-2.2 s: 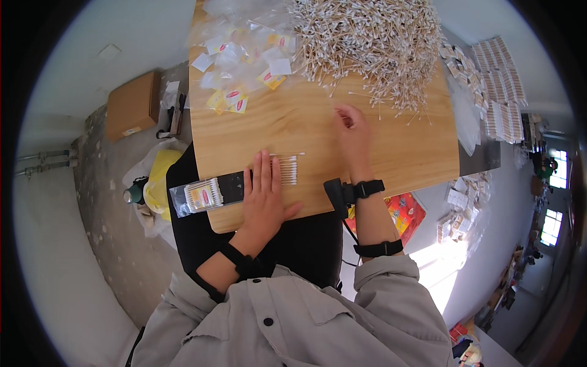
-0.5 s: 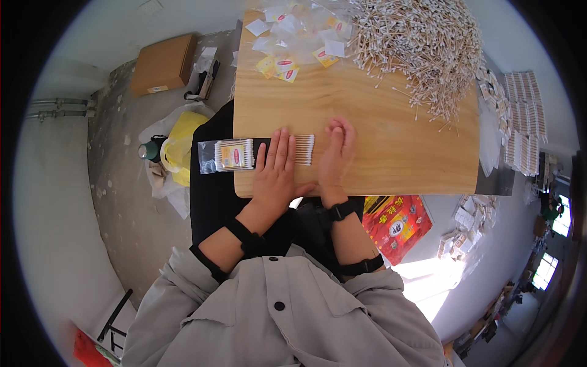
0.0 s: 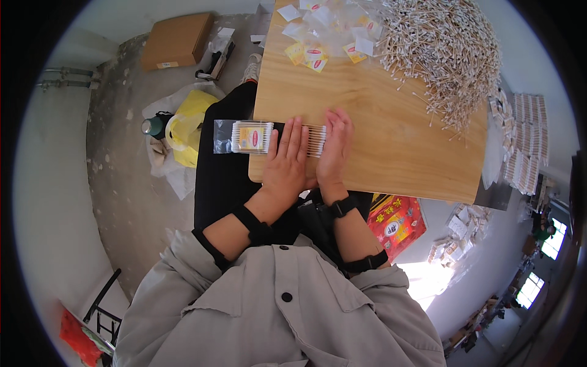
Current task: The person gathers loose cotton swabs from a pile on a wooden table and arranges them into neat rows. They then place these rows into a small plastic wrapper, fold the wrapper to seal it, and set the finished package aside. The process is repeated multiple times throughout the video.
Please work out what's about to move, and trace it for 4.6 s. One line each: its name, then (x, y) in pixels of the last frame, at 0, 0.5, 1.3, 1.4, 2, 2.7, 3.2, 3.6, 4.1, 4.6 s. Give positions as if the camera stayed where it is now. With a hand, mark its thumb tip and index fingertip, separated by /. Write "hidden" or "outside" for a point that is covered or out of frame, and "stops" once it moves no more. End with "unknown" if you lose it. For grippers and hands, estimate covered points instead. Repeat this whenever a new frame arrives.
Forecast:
row of cotton swabs: (311, 141) (304, 140) (304, 139) (304, 139) (304, 139) (303, 141) (304, 140) (300, 137) (290, 139) (295, 141)
left hand: (317, 174)/(302, 126) (317, 178)/(295, 125) (308, 166)/(295, 125) (302, 162)/(292, 124) (316, 175)/(295, 125) (317, 174)/(296, 126) (317, 177)/(297, 128) (314, 177)/(297, 127) (267, 154)/(250, 113) (301, 164)/(296, 125)
right hand: (340, 122)/(333, 109) (333, 124)/(344, 109) (326, 124)/(329, 110) (325, 124)/(327, 111) (335, 120)/(337, 106) (326, 120)/(336, 107) (321, 121)/(327, 101) (314, 118)/(321, 99) (315, 115)/(319, 98) (313, 116)/(316, 97)

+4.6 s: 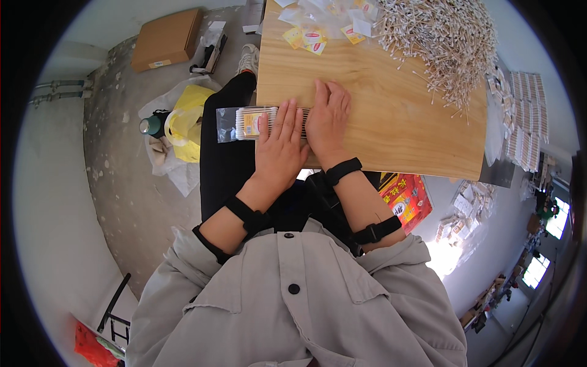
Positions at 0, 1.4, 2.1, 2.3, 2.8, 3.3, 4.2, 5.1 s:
row of cotton swabs: (301, 125) (305, 123) (301, 124) (294, 123) (296, 123) (289, 123) (284, 122) hidden
left hand: (308, 148)/(300, 108) (320, 160)/(296, 109) (315, 161)/(296, 109) (298, 153)/(282, 102) (235, 106)/(243, 114) (236, 107)/(247, 114) (236, 107)/(247, 114) (226, 111)/(237, 121)
right hand: (316, 100)/(319, 80) (435, 118)/(453, 119) (315, 96)/(321, 78) (317, 97)/(321, 81) (319, 97)/(321, 80) (312, 96)/(314, 80) (306, 107)/(304, 93) (302, 106)/(308, 94)

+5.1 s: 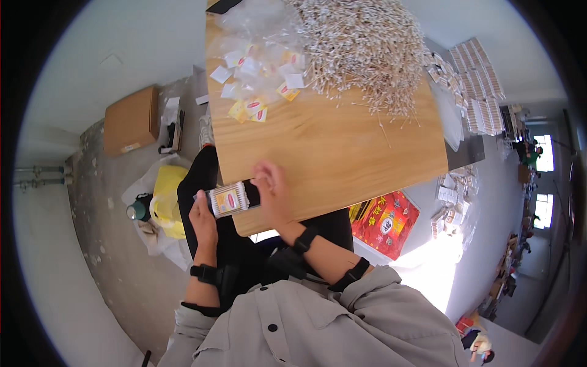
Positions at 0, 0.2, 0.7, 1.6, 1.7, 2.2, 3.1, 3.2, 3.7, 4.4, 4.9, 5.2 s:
single cotton swab: hidden hidden hidden (381, 150) (395, 170) hidden hidden hidden hidden hidden hidden hidden
single cotton swab: (384, 134) (382, 131) (314, 150) (308, 154) hidden hidden (315, 157) (315, 157) (316, 159) (312, 163) (309, 167) (308, 168)
left hand: (199, 192)/(212, 197) (170, 208)/(169, 201) (326, 185)/(325, 155) (321, 183)/(320, 154) unknown
right hand: (262, 173)/(265, 160) (366, 144)/(384, 138) (338, 128)/(341, 122) (381, 155)/(374, 151) (393, 177)/(387, 173) (402, 226)/(402, 224) (349, 113)/(354, 106) (346, 115)/(350, 107) (348, 116)/(345, 110) (246, 150)/(245, 146) (322, 139)/(318, 133) (339, 118)/(337, 106)

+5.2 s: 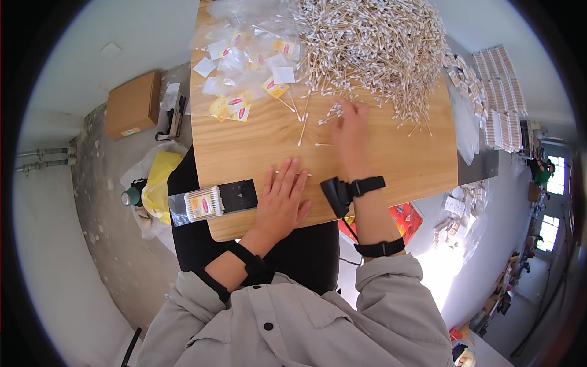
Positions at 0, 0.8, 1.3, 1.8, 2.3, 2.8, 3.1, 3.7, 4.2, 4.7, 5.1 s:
row of cotton swabs: hidden hidden hidden hidden hidden (293, 182) (297, 180) (302, 182) (308, 178) stops
left hand: (307, 202)/(305, 171) (307, 202)/(308, 175) (307, 202)/(309, 174) (307, 202)/(311, 175) (304, 209)/(308, 181) (303, 214)/(305, 184) (302, 209)/(289, 170) (304, 209)/(298, 173) stops
right hand: (337, 118)/(335, 104) (347, 153)/(351, 146) (322, 137)/(325, 129) (329, 134)/(329, 122) (296, 154)/(296, 148) (326, 156)/(330, 152) (314, 174)/(315, 162) (356, 145)/(359, 143) (322, 153)/(327, 146) (311, 153)/(313, 149) (318, 140)/(318, 138)

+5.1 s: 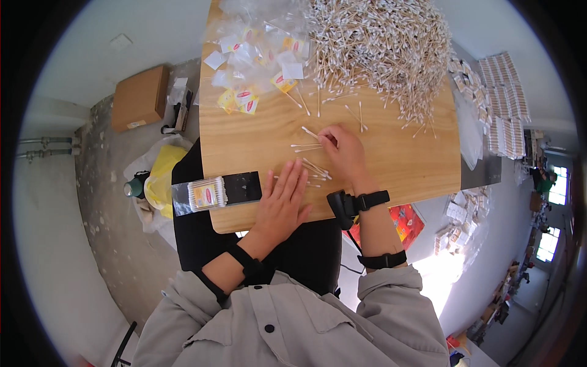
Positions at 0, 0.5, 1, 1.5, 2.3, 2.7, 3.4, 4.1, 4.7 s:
row of cotton swabs: (312, 172) (316, 168) (308, 169) (309, 175) (296, 175) (295, 175) (299, 177) (299, 177) (264, 183)
left hand: (310, 206)/(306, 169) (319, 196)/(310, 152) (315, 195)/(301, 143) (300, 211)/(300, 157) (296, 202)/(267, 151) (298, 201)/(268, 153) (308, 210)/(293, 161) (308, 207)/(291, 160) (271, 200)/(251, 167)
right hand: (323, 136)/(324, 134) (322, 133)/(324, 130) (312, 140)/(315, 139) (354, 157)/(343, 142) (341, 165)/(331, 143) (337, 155)/(342, 140) (353, 131)/(354, 127) (321, 153)/(316, 143) (284, 163)/(269, 154)

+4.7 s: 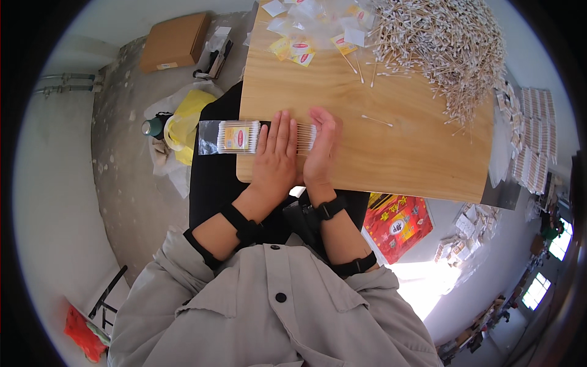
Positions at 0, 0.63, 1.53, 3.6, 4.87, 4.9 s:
row of cotton swabs: (301, 139) (298, 137) (299, 136) (285, 136) stops
right hand: (329, 122)/(313, 110) (319, 117)/(316, 105) (306, 151)/(313, 120) (308, 111)/(314, 94) (306, 112)/(310, 92) (305, 112)/(310, 92)

